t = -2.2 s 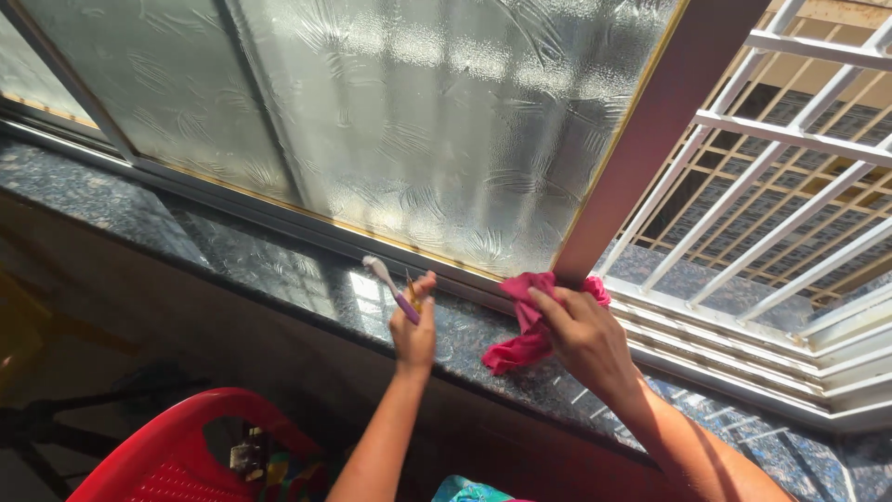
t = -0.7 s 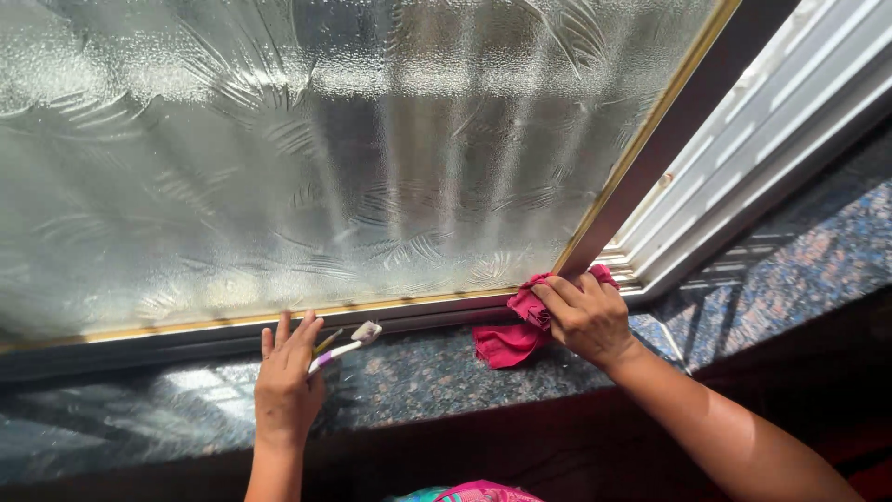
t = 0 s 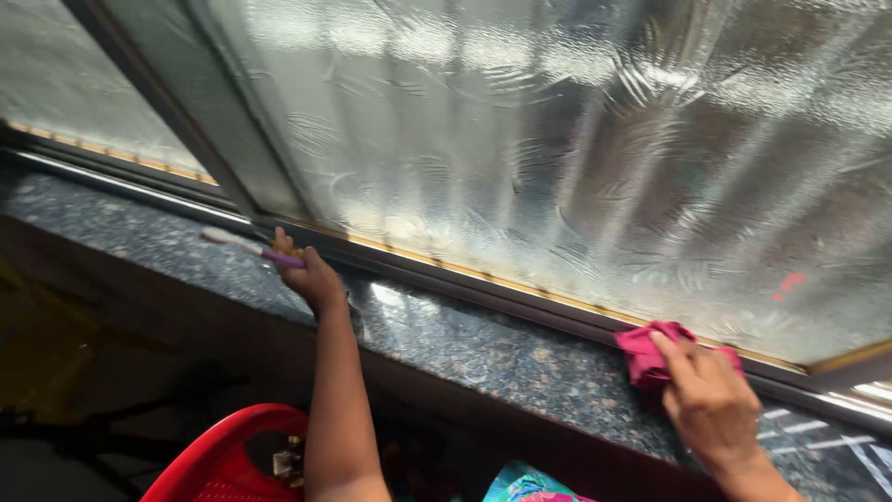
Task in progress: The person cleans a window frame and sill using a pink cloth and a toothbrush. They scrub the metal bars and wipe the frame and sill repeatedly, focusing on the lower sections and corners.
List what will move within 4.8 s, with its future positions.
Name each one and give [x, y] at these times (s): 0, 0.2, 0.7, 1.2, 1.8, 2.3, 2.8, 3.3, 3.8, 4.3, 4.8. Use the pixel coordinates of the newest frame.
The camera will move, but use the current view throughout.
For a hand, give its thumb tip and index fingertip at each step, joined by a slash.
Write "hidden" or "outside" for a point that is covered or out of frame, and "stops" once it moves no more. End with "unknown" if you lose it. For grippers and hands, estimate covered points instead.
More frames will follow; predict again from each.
pink cloth: [655, 354] [602, 333] [588, 330] [447, 293] [344, 256] [323, 251] [345, 304] [371, 311] [364, 317] [376, 325] [376, 325]
white and purple toothbrush: [265, 252] [254, 240] [243, 212] [263, 220] [259, 235] [268, 245] [282, 236] [317, 264] [305, 297] [315, 305] [352, 289]
small yellow screwdriver: [283, 244] [273, 236] [262, 218] [284, 228] [281, 239] [292, 246] [305, 238] [330, 273] [347, 317] [338, 304] [341, 293]
frosted glass sliding window panel: [537, 160] [527, 151] [560, 140] [538, 146] [502, 121] [519, 143] stops
left hand: [307, 253]/[280, 232] [301, 244]/[267, 224] [287, 226]/[267, 203] [303, 233]/[291, 209] [304, 251]/[292, 220] [317, 246]/[309, 222] [321, 242]/[310, 216] [332, 280]/[326, 281] [325, 294]/[319, 285] [304, 303]/[308, 278] [337, 281]/[314, 258]
right hand: [678, 377]/[658, 335] [621, 348]/[604, 316] [611, 348]/[588, 316] [467, 299]/[454, 274] [346, 261]/[342, 247] [322, 252]/[310, 235] [394, 296]/[379, 278] [393, 301]/[385, 285] [378, 322]/[382, 306] [353, 317]/[357, 303] [389, 276]/[396, 281]

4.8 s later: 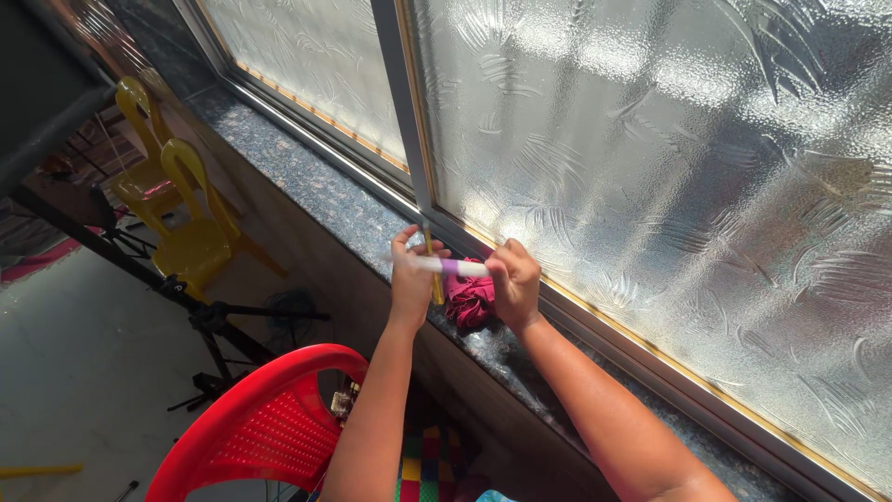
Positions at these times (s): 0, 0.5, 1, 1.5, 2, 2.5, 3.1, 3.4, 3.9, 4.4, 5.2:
white and purple toothbrush: [450, 266] [435, 317] [434, 306] [428, 295] [427, 294] [434, 317] [428, 309] [427, 309] [427, 311] [428, 315] [425, 304]
small yellow screwdriver: [433, 269] [428, 237] [423, 227] [419, 218] [406, 221] [399, 264] [381, 270] [377, 265] [378, 262] [381, 259] [398, 255]
left hand: [433, 258]/[420, 231] [428, 245]/[439, 228] [421, 238]/[421, 221] [422, 235]/[414, 227] [396, 236]/[408, 216] [399, 271]/[407, 249] [382, 261]/[391, 259] [375, 257]/[385, 262] [396, 257]/[387, 255] [401, 252]/[399, 244] [411, 246]/[411, 231]
right hand: [488, 264]/[489, 272] [472, 280]/[488, 288] [475, 271]/[486, 283] [474, 267]/[484, 280] [473, 266]/[486, 283] [457, 290]/[488, 284] [456, 280]/[480, 278] stops

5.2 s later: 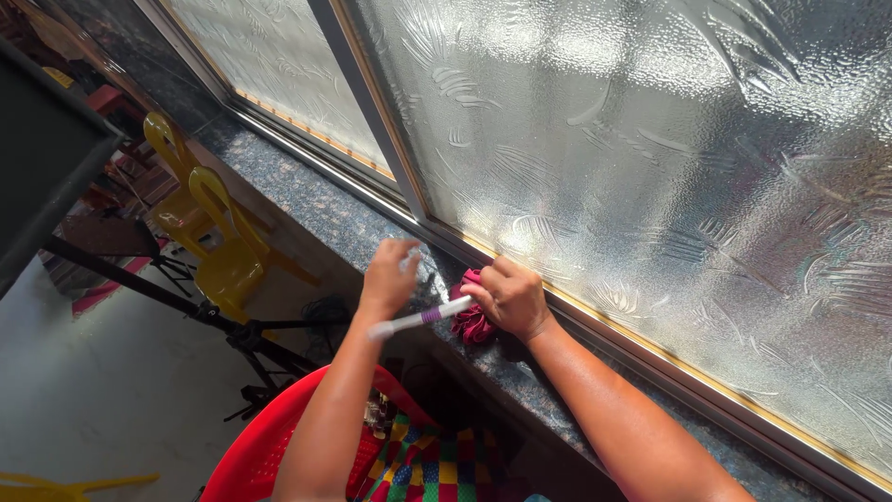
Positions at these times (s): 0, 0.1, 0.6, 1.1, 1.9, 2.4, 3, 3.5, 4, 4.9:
white and purple toothbrush: [431, 315] [429, 304] [445, 325] [440, 326] [441, 327] [447, 334] [447, 337] [445, 332] [445, 335] [449, 338]
small yellow screwdriver: [406, 264] [387, 301] [401, 269] [416, 234] [431, 233] [416, 253] [432, 254] [434, 233] [440, 245] [439, 254]
left hand: [418, 255]/[417, 239] [395, 262]/[409, 261] [411, 269]/[404, 241] [415, 240]/[423, 228] [429, 242]/[437, 231] [408, 264]/[417, 250] [433, 260]/[447, 242] [424, 246]/[437, 230] [435, 257]/[449, 241] [432, 264]/[448, 251]
right hand: [463, 288]/[488, 288] [467, 282]/[489, 286] [485, 284]/[497, 290] [478, 284]/[496, 292] [478, 285]/[498, 292] [480, 292]/[500, 295] stops

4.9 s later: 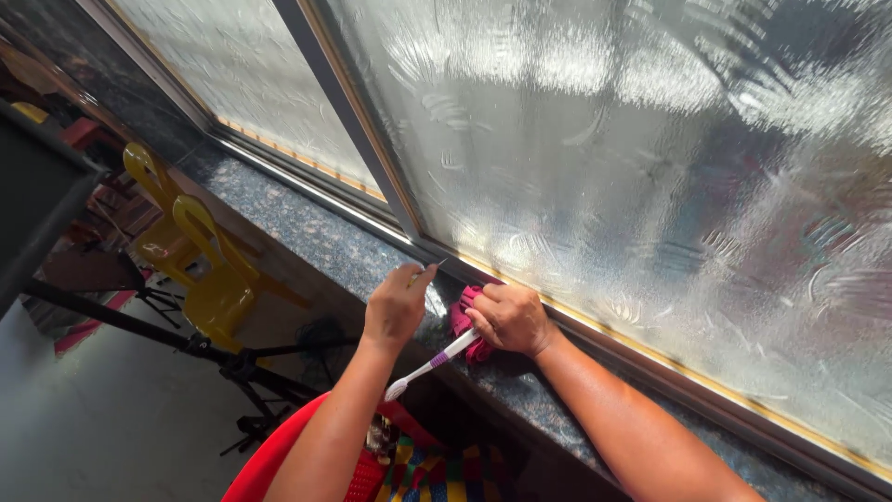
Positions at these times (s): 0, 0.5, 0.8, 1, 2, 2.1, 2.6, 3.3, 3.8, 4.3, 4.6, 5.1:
small yellow screwdriver: [424, 273] [466, 276] [449, 262] [431, 250] [420, 247] [419, 249] [389, 289] [381, 304] [380, 292] [380, 290] [384, 287] [388, 284]
left hand: [418, 284]/[433, 270] [465, 287]/[479, 270] [444, 274]/[456, 259] [422, 265]/[432, 247] [419, 258]/[421, 243] [417, 257]/[423, 241] [402, 283]/[405, 270] [391, 290]/[398, 289] [397, 283]/[397, 279] [401, 285]/[388, 289] [397, 272]/[397, 287] [403, 271]/[398, 290]

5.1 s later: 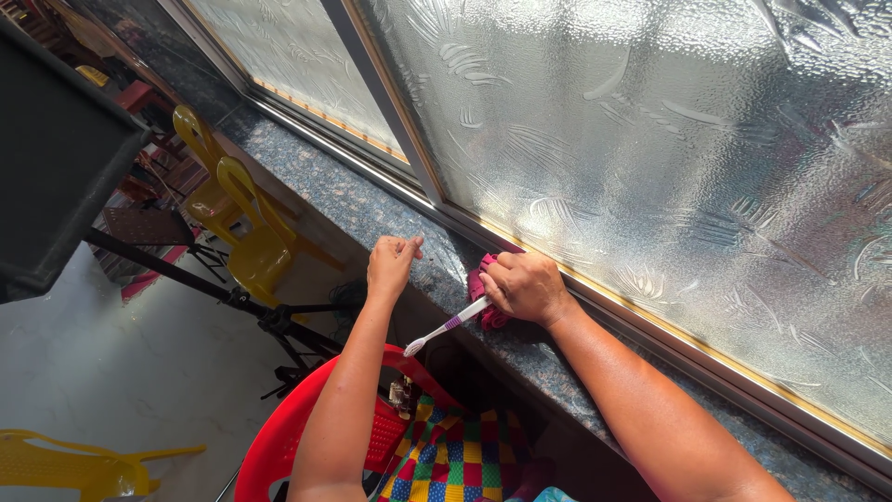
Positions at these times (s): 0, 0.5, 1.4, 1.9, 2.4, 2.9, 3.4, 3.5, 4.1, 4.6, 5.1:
small yellow screwdriver: [407, 250] [398, 253] [420, 210] [422, 216] [404, 228] [424, 205] [429, 210] [432, 210] [437, 216] [438, 213] [432, 209]
left hand: [421, 238]/[417, 256] [419, 250]/[405, 249] [416, 226]/[423, 196] [420, 218]/[424, 209] [422, 219]/[430, 209] [420, 219]/[431, 207] [428, 225]/[434, 211] [431, 221]/[434, 212] [436, 222]/[444, 211] [430, 221]/[439, 213] [428, 219]/[436, 208]

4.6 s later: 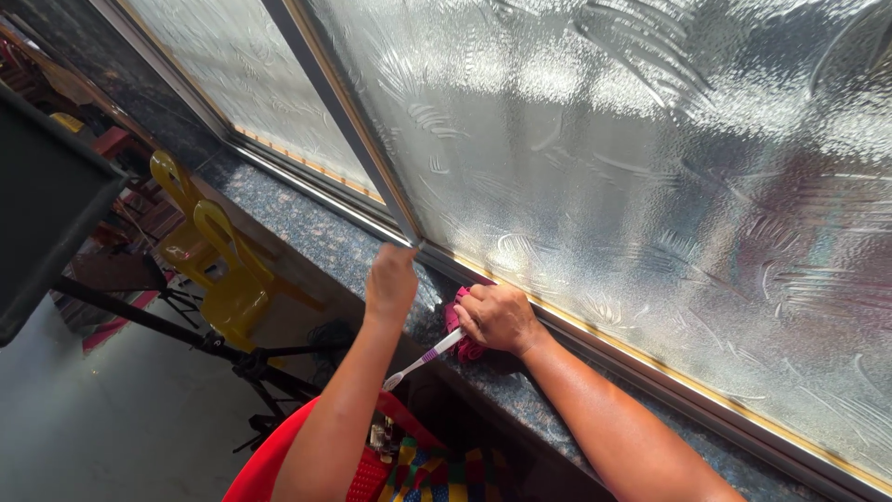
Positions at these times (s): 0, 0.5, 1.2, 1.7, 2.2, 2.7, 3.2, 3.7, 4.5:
white and purple toothbrush: [431, 356] [428, 354] [426, 352] [427, 357] [423, 443] [515, 475] [535, 474] [539, 464] [538, 451]
small yellow screwdriver: [414, 251] [408, 247] [440, 261] [434, 252] [448, 258] [463, 264] [494, 271] [509, 279] [536, 296]
left hand: [407, 259]/[415, 251] [404, 258]/[412, 247] [435, 268]/[441, 264] [429, 267]/[432, 258] [442, 266]/[439, 263] [460, 270]/[464, 265] [490, 274]/[494, 268] [500, 289]/[504, 278] [530, 307]/[535, 299]
right hand: [457, 308]/[470, 311] [456, 308]/[470, 311] [453, 306]/[469, 311] [454, 309]/[470, 314] [424, 397]/[452, 391] [527, 425]/[554, 429] [556, 424]/[582, 434] [567, 417]/[591, 431] [570, 407]/[590, 418]

